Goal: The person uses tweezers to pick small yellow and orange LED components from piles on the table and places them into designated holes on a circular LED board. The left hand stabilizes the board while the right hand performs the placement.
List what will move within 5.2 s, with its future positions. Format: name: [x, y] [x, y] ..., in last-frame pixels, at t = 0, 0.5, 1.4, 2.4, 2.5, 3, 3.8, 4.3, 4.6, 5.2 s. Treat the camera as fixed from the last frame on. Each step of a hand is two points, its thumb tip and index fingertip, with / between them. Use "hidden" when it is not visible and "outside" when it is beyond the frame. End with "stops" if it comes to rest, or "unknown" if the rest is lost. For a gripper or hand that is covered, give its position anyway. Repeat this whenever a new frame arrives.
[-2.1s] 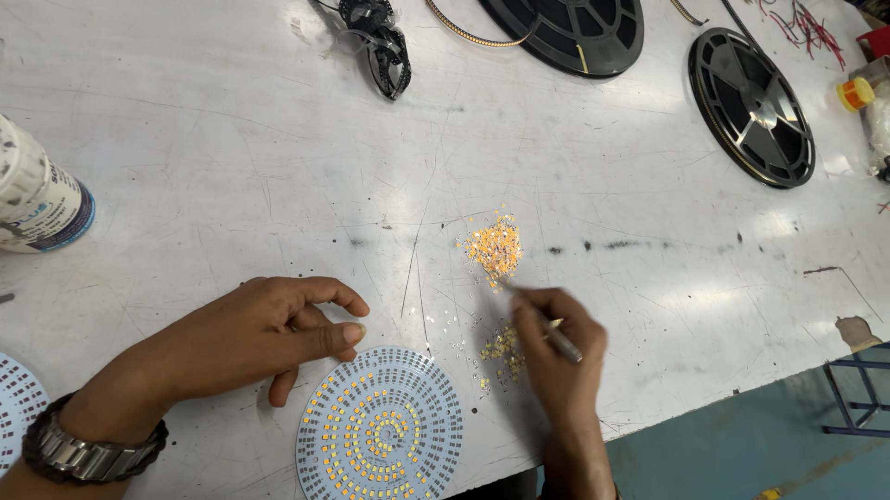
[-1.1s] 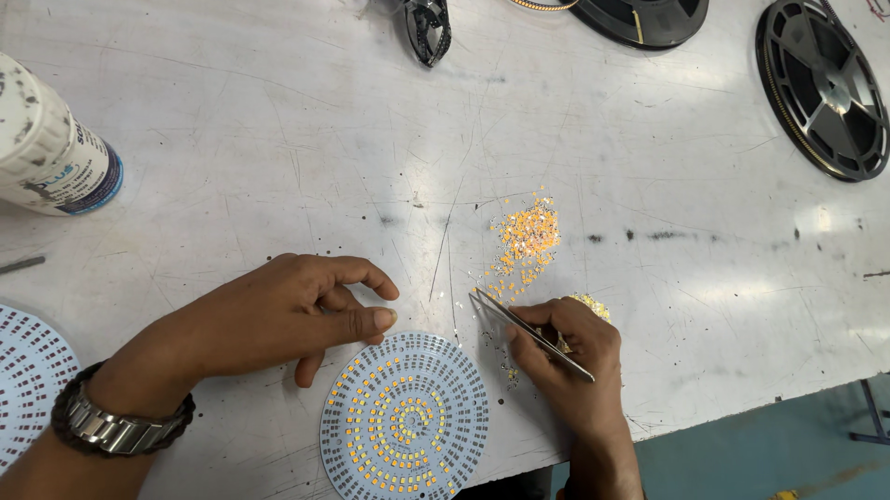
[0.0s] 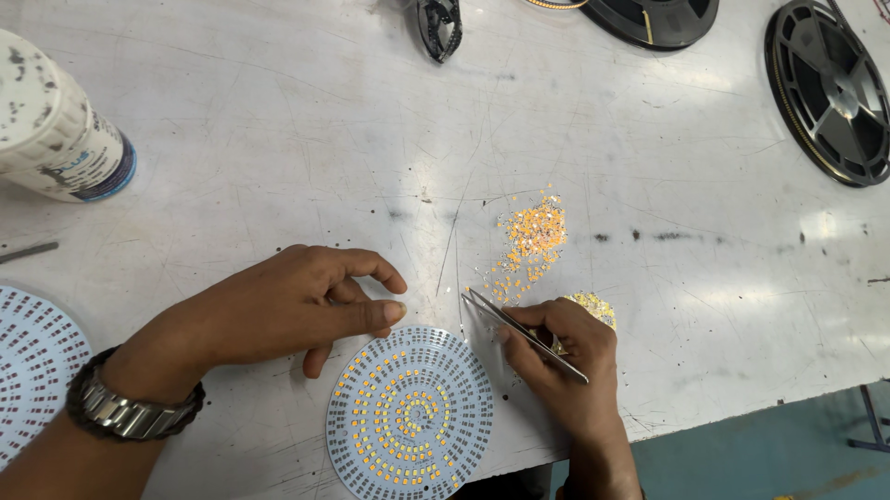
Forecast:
metal tweezers: [530, 337] [534, 331] [517, 351] [474, 392] [535, 348] [546, 334] [544, 335] [454, 407] stops
left hand: [405, 312]/[395, 297] [415, 307]/[407, 297] [412, 304]/[406, 295] [413, 301]/[405, 295] [408, 305]/[404, 298] [409, 308]/[400, 296] [408, 309]/[397, 298] [429, 313]/[420, 299] stops
right hand: [507, 332]/[514, 315] [515, 320]/[523, 309] [489, 343]/[496, 325] [447, 399]/[447, 372] [509, 338]/[511, 322] [527, 325]/[530, 313] [524, 325]/[529, 313] [436, 418]/[432, 389] [429, 417]/[428, 390] [438, 417]/[434, 390]

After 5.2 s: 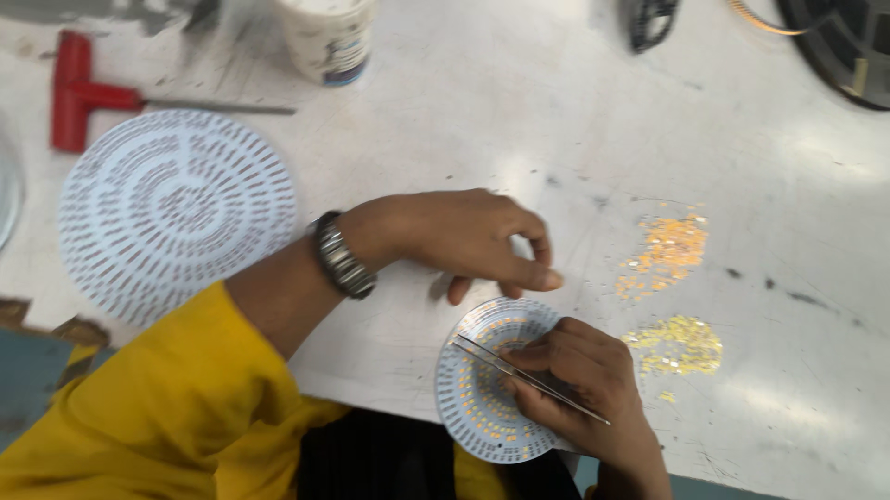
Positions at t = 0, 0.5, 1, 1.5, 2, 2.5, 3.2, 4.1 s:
metal tweezers: [533, 381] [645, 371] [647, 367] [544, 387] [535, 383] [545, 381] [535, 378] [646, 365]
left hand: [554, 286]/[531, 276] [528, 294]/[513, 279] [530, 294]/[510, 279] [557, 285]/[534, 276] [559, 287]/[532, 276] [557, 285]/[533, 276] [556, 287]/[531, 277] [528, 295]/[513, 280]
right hand: [513, 386]/[518, 361] [626, 358]/[635, 349] [626, 351]/[636, 339] [522, 390]/[527, 365] [513, 388]/[514, 362] [516, 384]/[520, 358] [508, 382]/[515, 357] [628, 352]/[635, 343]

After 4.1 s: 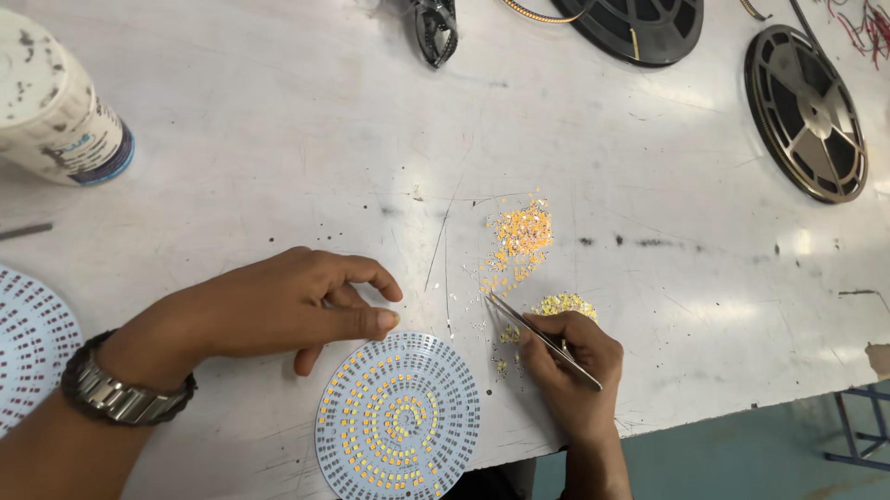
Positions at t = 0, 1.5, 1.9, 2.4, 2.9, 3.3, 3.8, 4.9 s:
metal tweezers: [547, 342] [469, 398] [435, 410] [446, 403] [549, 353] [548, 352] [542, 354] [439, 412]
left hand: [398, 323]/[393, 308] [416, 309]/[407, 300] [419, 310]/[407, 302] [415, 311]/[405, 304] [398, 323]/[391, 308] [399, 324]/[391, 307] [399, 323]/[391, 308] [422, 313]/[408, 299]
right hand: [528, 335]/[533, 324] [450, 409]/[445, 380] [419, 426]/[407, 399] [436, 418]/[428, 392] [532, 344]/[537, 332] [527, 340]/[535, 329] [520, 343]/[529, 329] [423, 428]/[410, 405]

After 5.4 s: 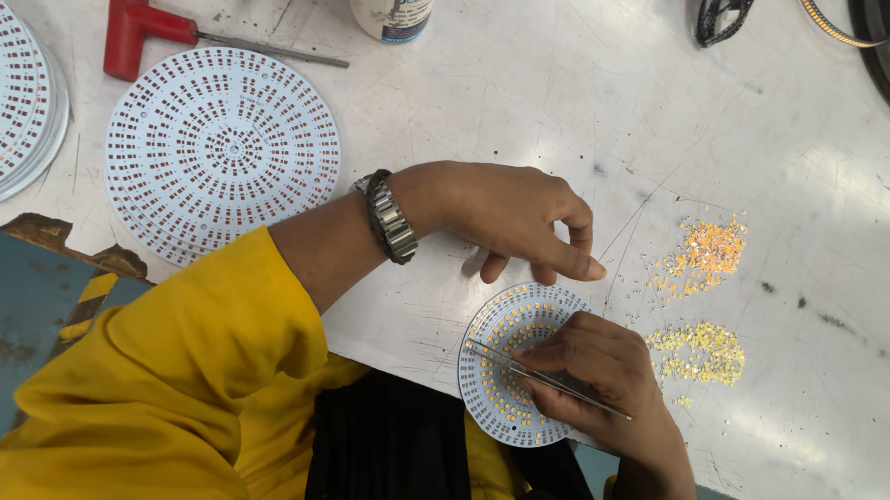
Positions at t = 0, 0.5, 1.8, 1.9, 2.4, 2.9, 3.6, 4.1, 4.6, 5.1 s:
metal tweezers: [549, 381] [722, 466] [698, 414] [685, 420] [667, 442] [640, 451] [645, 460] [646, 462] [643, 447] [647, 450]
round LED board with yellow chips: [530, 365] [530, 365] [541, 329] [537, 333] [567, 372] stops
left hand: [593, 282]/[560, 267] [573, 276]/[554, 266] [561, 201]/[543, 198] [563, 205]/[545, 203] [555, 261]/[551, 242] [562, 279]/[539, 260] [552, 278]/[530, 262] [563, 280]/[540, 266] [563, 280]/[541, 266] [557, 279]/[533, 267]
right hand: [528, 390]/[528, 359] [733, 474]/[701, 463] [735, 444]/[701, 421] [728, 452]/[695, 424] [655, 417]/[662, 408] [617, 428]/[632, 425] [623, 437]/[639, 433] [627, 438]/[640, 431] [621, 427]/[634, 423] [629, 427]/[643, 420]

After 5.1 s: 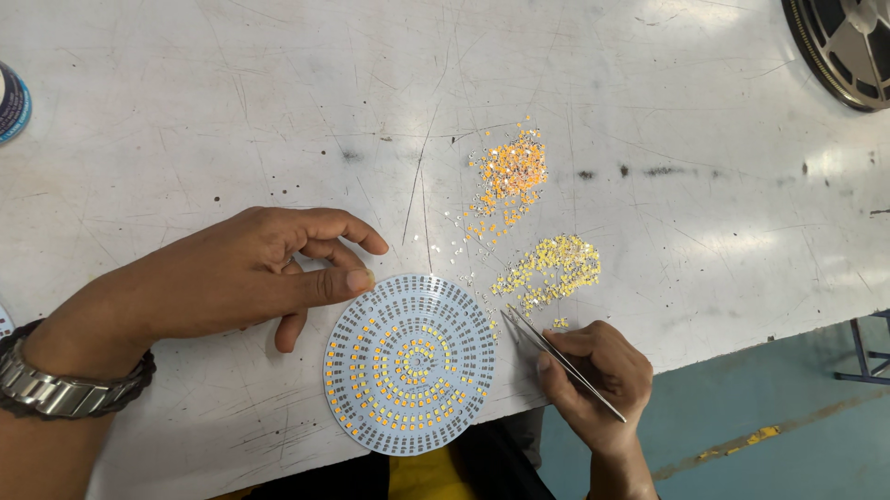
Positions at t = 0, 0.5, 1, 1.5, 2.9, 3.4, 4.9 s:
metal tweezers: [567, 365] [568, 368] [568, 363] [493, 372] [579, 357] [575, 365] [478, 376]
left hand: [373, 275]/[375, 262] [366, 277]/[366, 262] [371, 279]/[383, 257] [406, 281]/[411, 252] [383, 296]/[383, 274] [378, 300]/[376, 278] [401, 291]/[407, 260]
right hand: [545, 353]/[554, 340] [549, 354]/[559, 345] [548, 351]/[556, 339] [460, 371]/[471, 354] [559, 336]/[566, 332] [550, 345]/[561, 339] [450, 380]/[454, 356]

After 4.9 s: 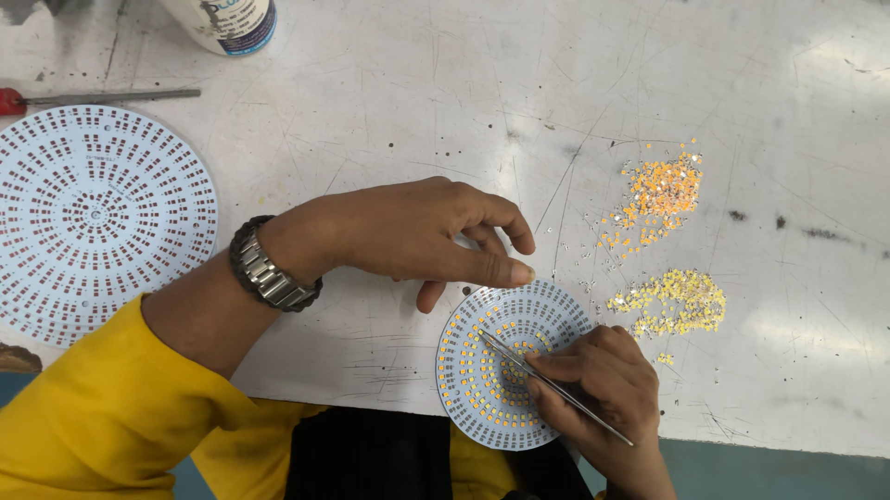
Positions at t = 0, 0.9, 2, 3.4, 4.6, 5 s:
metal tweezers: [556, 387] [665, 400] [650, 397] [545, 391] [672, 392] [667, 387]
left hand: [525, 282]/[521, 253] [486, 281]/[483, 258] [483, 281]/[481, 258] [519, 280]/[517, 249] [484, 281]/[480, 258] [483, 280]/[478, 258]
right hand: [525, 381]/[537, 360] [647, 374]/[660, 369] [630, 377]/[647, 368] [521, 379]/[534, 362] [656, 367]/[666, 363] [652, 365]/[661, 361]

